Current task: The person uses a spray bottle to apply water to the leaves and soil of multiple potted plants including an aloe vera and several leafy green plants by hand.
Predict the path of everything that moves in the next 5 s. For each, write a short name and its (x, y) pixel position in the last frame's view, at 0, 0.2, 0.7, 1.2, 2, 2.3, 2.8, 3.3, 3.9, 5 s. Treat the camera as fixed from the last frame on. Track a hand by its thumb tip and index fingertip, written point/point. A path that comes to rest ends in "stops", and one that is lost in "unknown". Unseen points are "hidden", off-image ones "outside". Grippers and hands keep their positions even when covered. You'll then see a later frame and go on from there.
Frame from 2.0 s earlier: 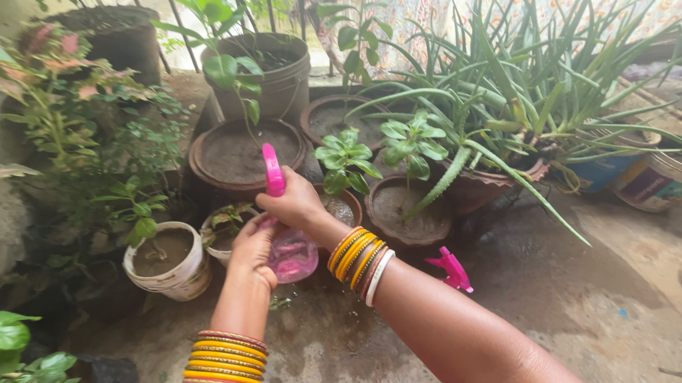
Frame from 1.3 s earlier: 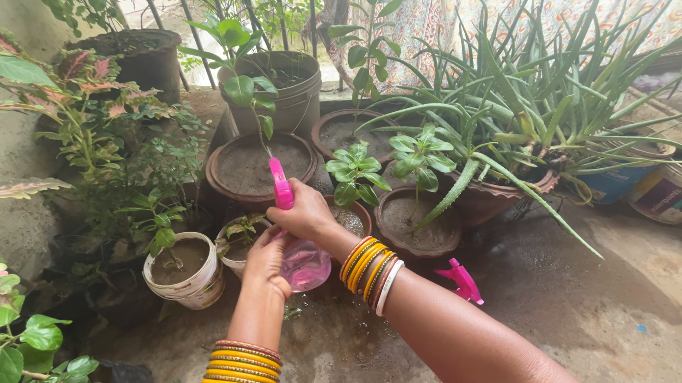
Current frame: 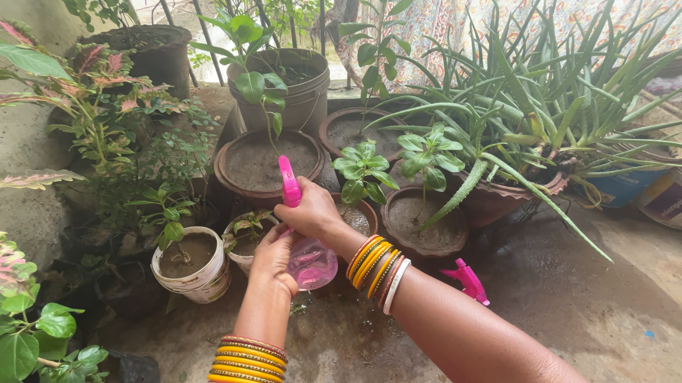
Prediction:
pink spray bottle: (305, 239) (303, 239) (304, 239) (304, 241) (304, 240) (302, 237) (302, 230) (301, 226) (302, 229) (304, 231)
right hand: (280, 210)/(293, 198) (279, 212)/(290, 198) (280, 210)/(292, 198) (280, 210)/(291, 197) (281, 210)/(292, 197) (279, 207)/(288, 194) (278, 203)/(291, 187) (276, 201)/(285, 178) (277, 202)/(287, 183) (282, 205)/(295, 190)

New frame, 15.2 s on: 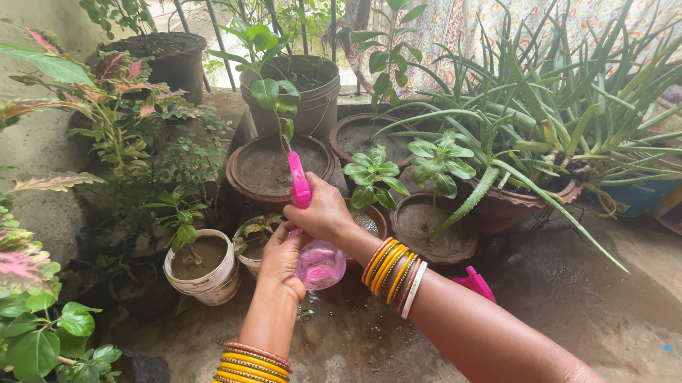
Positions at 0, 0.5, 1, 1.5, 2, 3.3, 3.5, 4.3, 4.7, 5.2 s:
pink spray bottle: (312, 239) (312, 238) (317, 239) (356, 248) (381, 263) (381, 288) (379, 283) (380, 282) (378, 285) (380, 289)
left hand: (312, 228)/(305, 218) (312, 227)/(306, 213) (317, 230)/(313, 215) (353, 235)/(354, 219) (387, 244)/(388, 230) (385, 273)/(382, 257) (382, 271)/(380, 255) (387, 270)/(381, 252) (385, 271)/(379, 255) (386, 275)/(381, 259)
right hand: (290, 210)/(299, 195) (287, 208)/(296, 189) (295, 210)/(302, 188) (336, 215)/(346, 196) (360, 227)/(372, 210) (362, 250)/(371, 232) (360, 244)/(374, 230) (362, 241)/(375, 229) (361, 246)/(372, 232) (360, 249)/(370, 235)

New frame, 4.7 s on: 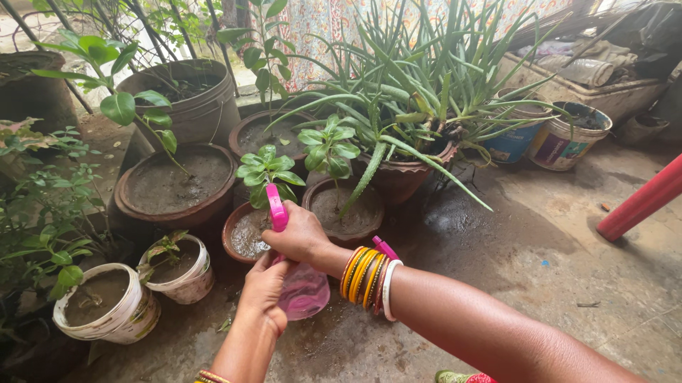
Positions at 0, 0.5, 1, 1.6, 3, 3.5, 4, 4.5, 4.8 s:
pink spray bottle: (293, 268) (297, 271) (294, 271) (320, 256) (343, 235) stops
left hand: (296, 253)/(291, 240) (298, 257)/(294, 243) (296, 256)/(293, 242) (321, 242)/(318, 226) (348, 225)/(345, 205) (350, 232)/(344, 206) (347, 233)/(344, 209) (352, 222)/(350, 205) (347, 220)/(347, 206)
right hand: (267, 235)/(279, 219) (268, 238)/(279, 223) (267, 238)/(279, 222) (294, 221)/(307, 207) (321, 196)/(334, 185) (320, 198)/(331, 186) (320, 201)/(329, 191) (323, 195)/(333, 183) (320, 196)/(332, 183)

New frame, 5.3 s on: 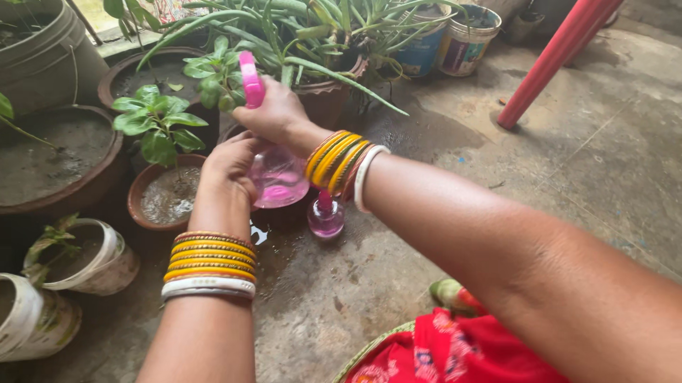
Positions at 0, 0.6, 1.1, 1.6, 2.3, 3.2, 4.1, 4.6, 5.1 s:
pink spray bottle: (269, 152) (274, 171) (273, 187) (281, 177) (280, 179) (282, 179) stops
left hand: (272, 135)/(271, 123) (268, 149)/(266, 144) (265, 167)/(268, 163) (279, 165)/(271, 154) (277, 165)/(273, 155) (283, 166)/(273, 155) (281, 166)/(272, 156) (284, 168)/(276, 159) (287, 166)/(274, 154)
right hand: (237, 110)/(253, 93) (237, 139)/(243, 121) (238, 154)/(246, 140) (248, 146)/(259, 130) (246, 153)/(254, 133) (247, 151)/(258, 133) (248, 150)/(256, 131) (252, 153)/(262, 136) (251, 147)/(257, 126)

